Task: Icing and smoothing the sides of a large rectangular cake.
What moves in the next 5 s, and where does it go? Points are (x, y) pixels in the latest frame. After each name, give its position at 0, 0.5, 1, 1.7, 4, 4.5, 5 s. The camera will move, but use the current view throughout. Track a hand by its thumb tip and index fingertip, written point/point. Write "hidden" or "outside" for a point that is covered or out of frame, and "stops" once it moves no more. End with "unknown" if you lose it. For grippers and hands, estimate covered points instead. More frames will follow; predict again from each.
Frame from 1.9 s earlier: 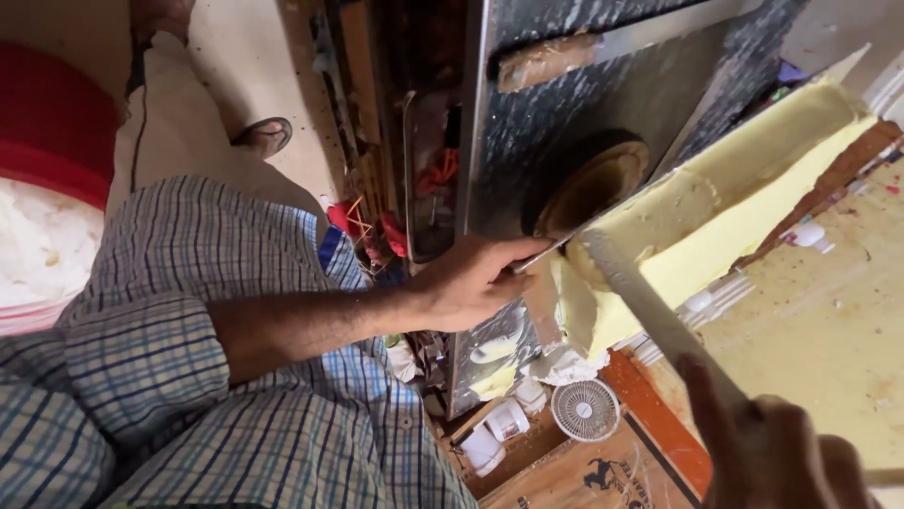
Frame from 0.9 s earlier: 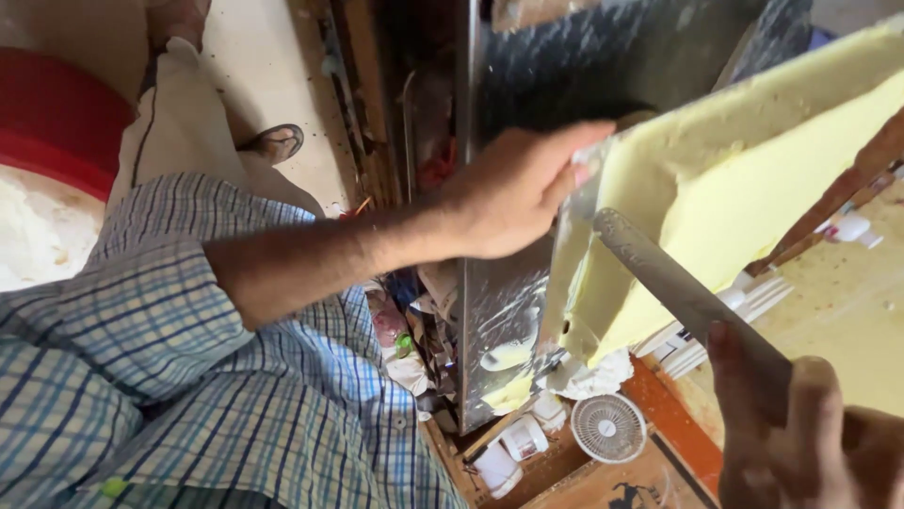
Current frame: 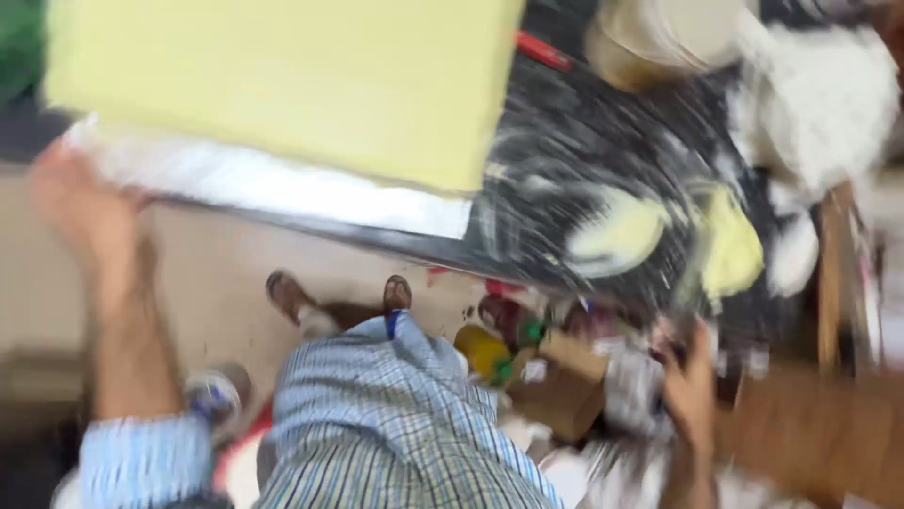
yellow iced rectangular cake on foil board: (282, 78) (253, 39) (266, 60) (289, 69) (349, 62) stops
blue-handled icing spatula: (688, 290) (514, 248) (543, 179) (652, 254) hidden hidden hidden
green cloth: (17, 49) (17, 49) (17, 49) (17, 49) outside outside outside
left hand: (111, 163)/(113, 149) (126, 232)/(153, 203) (176, 280)/(206, 277) (160, 274)/(222, 243) outside outside outside
right hand: (668, 353)/(697, 316) (539, 291)/(555, 276) (566, 225)/(581, 203) (626, 294)/(642, 276) unknown

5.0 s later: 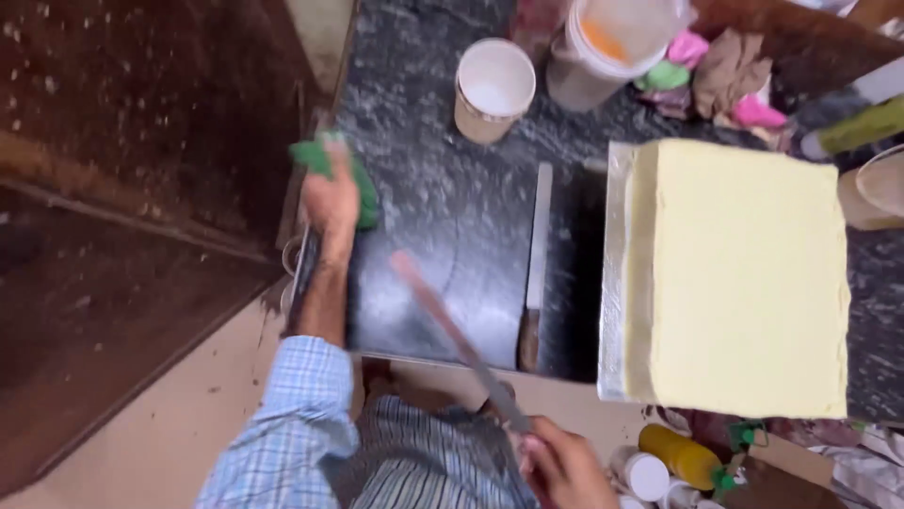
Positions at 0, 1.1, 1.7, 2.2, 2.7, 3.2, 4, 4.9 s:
long black-handled knife: (473, 361) (468, 210) (420, 260) (434, 286) (430, 299) (431, 310) (464, 310) (443, 313)
green cloth: (339, 177) (412, 210) (412, 210) (412, 210) (412, 210) (412, 210) (412, 210) (409, 309)
left hand: (337, 131)/(354, 153) (438, 81)/(439, 74) (401, 195)/(393, 183) (411, 240)/(415, 236) (396, 219)/(408, 229) (398, 210)/(400, 219) (435, 181)/(433, 179) (392, 318)/(375, 292)
right hand: (524, 430)/(523, 430) (473, 274)/(482, 249) (444, 333)/(452, 313) (450, 353)/(455, 338) (450, 368)/(449, 358) (461, 386)/(465, 404) (481, 425)/(489, 434) (462, 383)/(454, 393)

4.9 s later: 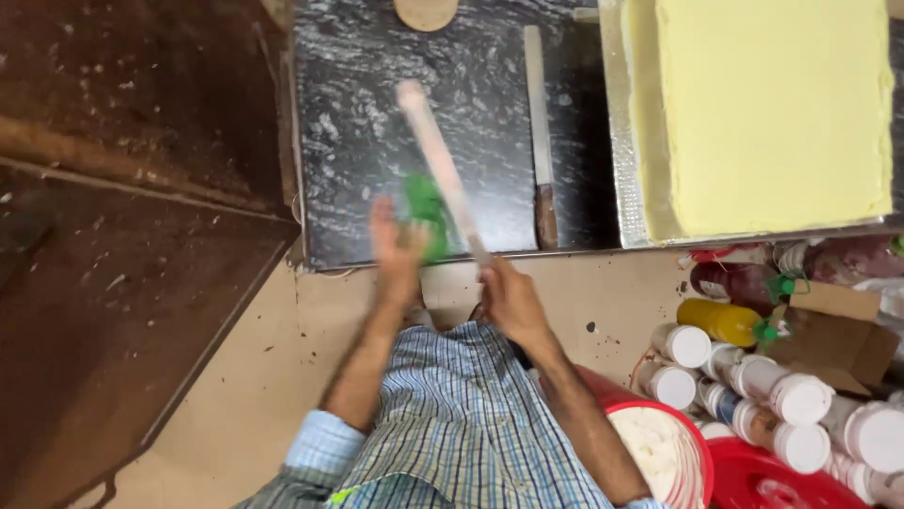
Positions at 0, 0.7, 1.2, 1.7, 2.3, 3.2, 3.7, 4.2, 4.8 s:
long black-handled knife: (459, 209) (423, 231) (419, 249) outside (439, 147) (462, 230) (501, 277) (445, 220) (477, 216)
green cloth: (425, 216) (395, 188) (377, 188) (400, 184) stops
left hand: (410, 226)/(388, 205) (414, 194)/(400, 174) (393, 174)/(383, 170) (398, 197)/(417, 169) (354, 23)/(353, 9) (458, 254)/(450, 244) unknown
right hand: (492, 272)/(487, 284) (459, 284)/(470, 294) (456, 292)/(466, 296) outside (476, 208)/(478, 177) (519, 305)/(517, 277) (517, 308)/(510, 303) (511, 291)/(509, 291) (508, 283)/(510, 289)

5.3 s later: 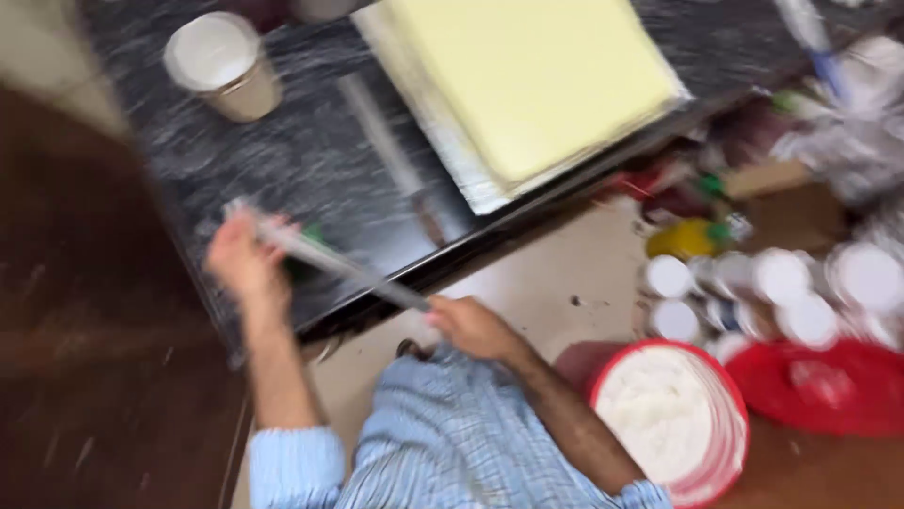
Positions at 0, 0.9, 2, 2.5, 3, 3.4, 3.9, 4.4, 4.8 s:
yellow iced rectangular cake on foil board: (523, 64) (523, 64) (523, 64) (523, 64) (523, 64) (523, 64) (523, 64) (544, 44) (547, 34)
long black-handled knife: (360, 274) (458, 273) (296, 318) (263, 252) (341, 342) (282, 268) (454, 323) outside (816, 10)
green cloth: (302, 252) (296, 246) (197, 246) (327, 292) (180, 275) (345, 297) (241, 280) (355, 192) (355, 192)
left hand: (244, 220)/(248, 217) (323, 241)/(290, 231) (135, 251)/(170, 243) (307, 294)/(294, 270) (150, 267)/(166, 260) (341, 289)/(315, 263) (187, 254)/(216, 248) (419, 119)/(428, 120) (459, 166)/(481, 136)
right hand: (421, 323)/(430, 326) (483, 329)/(484, 333) (380, 359)/(399, 355) (368, 328)/(369, 330) (414, 367)/(426, 355) (370, 322)/(369, 304) (544, 340)/(528, 319) (881, 108)/(867, 113) (817, 106)/(824, 62)

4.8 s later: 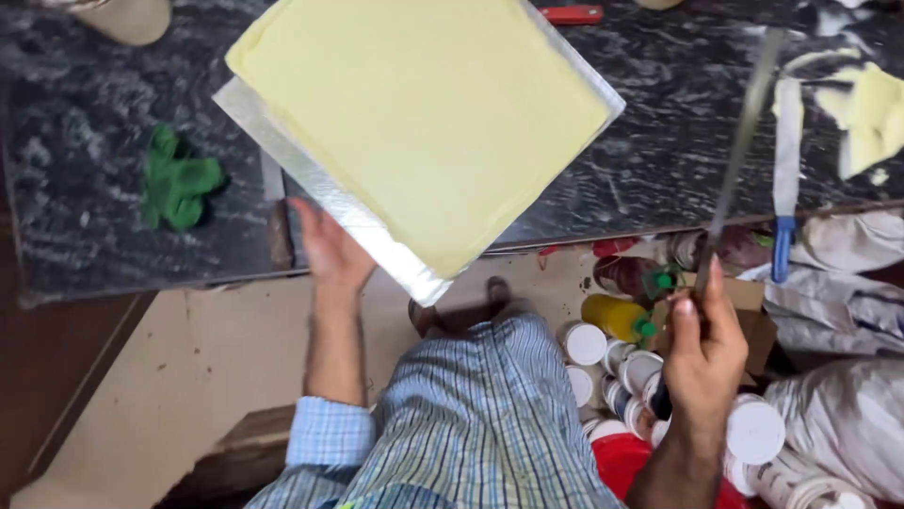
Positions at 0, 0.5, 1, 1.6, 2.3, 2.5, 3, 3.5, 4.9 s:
yellow iced rectangular cake on foil board: (420, 106) (445, 106) (460, 106) (456, 103) (442, 108) (445, 106) (437, 105) (435, 110) (429, 129)
long black-handled knife: (725, 205) (662, 121) (632, 112) (585, 127) (642, 105) (578, 128) (487, 205) (619, 116) (630, 122)
left hand: (290, 209)/(350, 177) (350, 231)/(389, 190) (352, 243)/(383, 196) (384, 258)/(414, 203) (357, 295)/(400, 246) (426, 300)/(427, 244) (498, 287)/(479, 226) (325, 291)/(372, 246) (422, 337)/(408, 276)
right hand: (679, 310)/(709, 265) (695, 196)/(694, 158) (677, 176)/(667, 144) (641, 214)/(623, 181) (674, 176)/(669, 140) (630, 198)/(616, 161) (570, 247)/(541, 219) (672, 202)/(664, 166) (668, 195)/(659, 157)

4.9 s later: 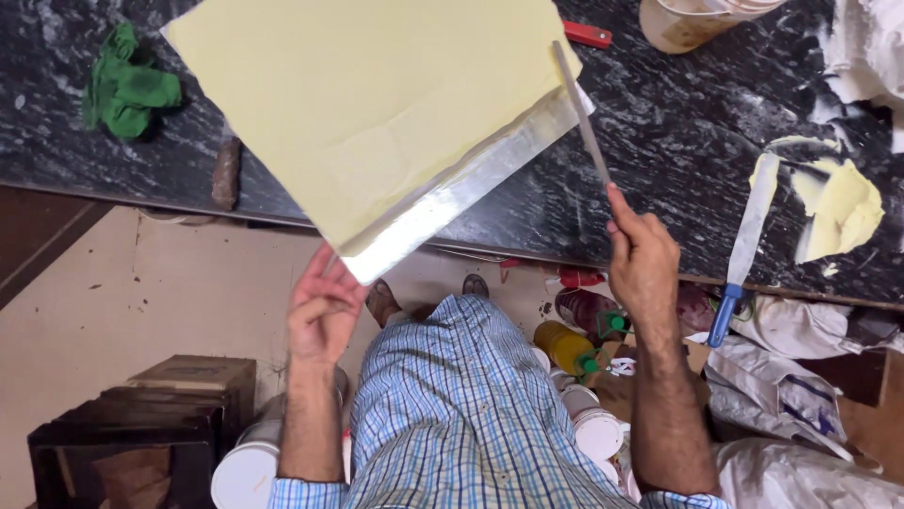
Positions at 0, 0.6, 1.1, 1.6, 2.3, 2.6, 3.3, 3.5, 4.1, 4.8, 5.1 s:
yellow iced rectangular cake on foil board: (379, 92) (385, 92) (386, 91) (387, 76) (385, 79) (386, 82) (376, 77) (377, 80) (377, 86) (374, 87) (376, 79)
long black-handled knife: (593, 144) (366, 250) (641, 257) (639, 51) (538, 22) (492, 54) (366, 164) (552, 76) (558, 43) (404, 134) (344, 207)
left hand: (335, 305)/(340, 241) (380, 309)/(383, 238) (356, 298)/(338, 223) (327, 264)/(341, 223) (300, 255)/(325, 213) (296, 256)/(326, 214) (282, 259)/(324, 214) (285, 258)/(327, 215) (277, 258)/(321, 215) stops
right hand: (612, 226)/(611, 186) (472, 298)/(438, 265) (631, 285)/(649, 267) (648, 169)/(664, 105) (578, 97)/(569, 59) (545, 126)/(527, 88) (449, 239)/(428, 198) (564, 181)/(554, 150) (593, 117)/(587, 78) (468, 195)/(443, 158) (443, 251)/(409, 216)

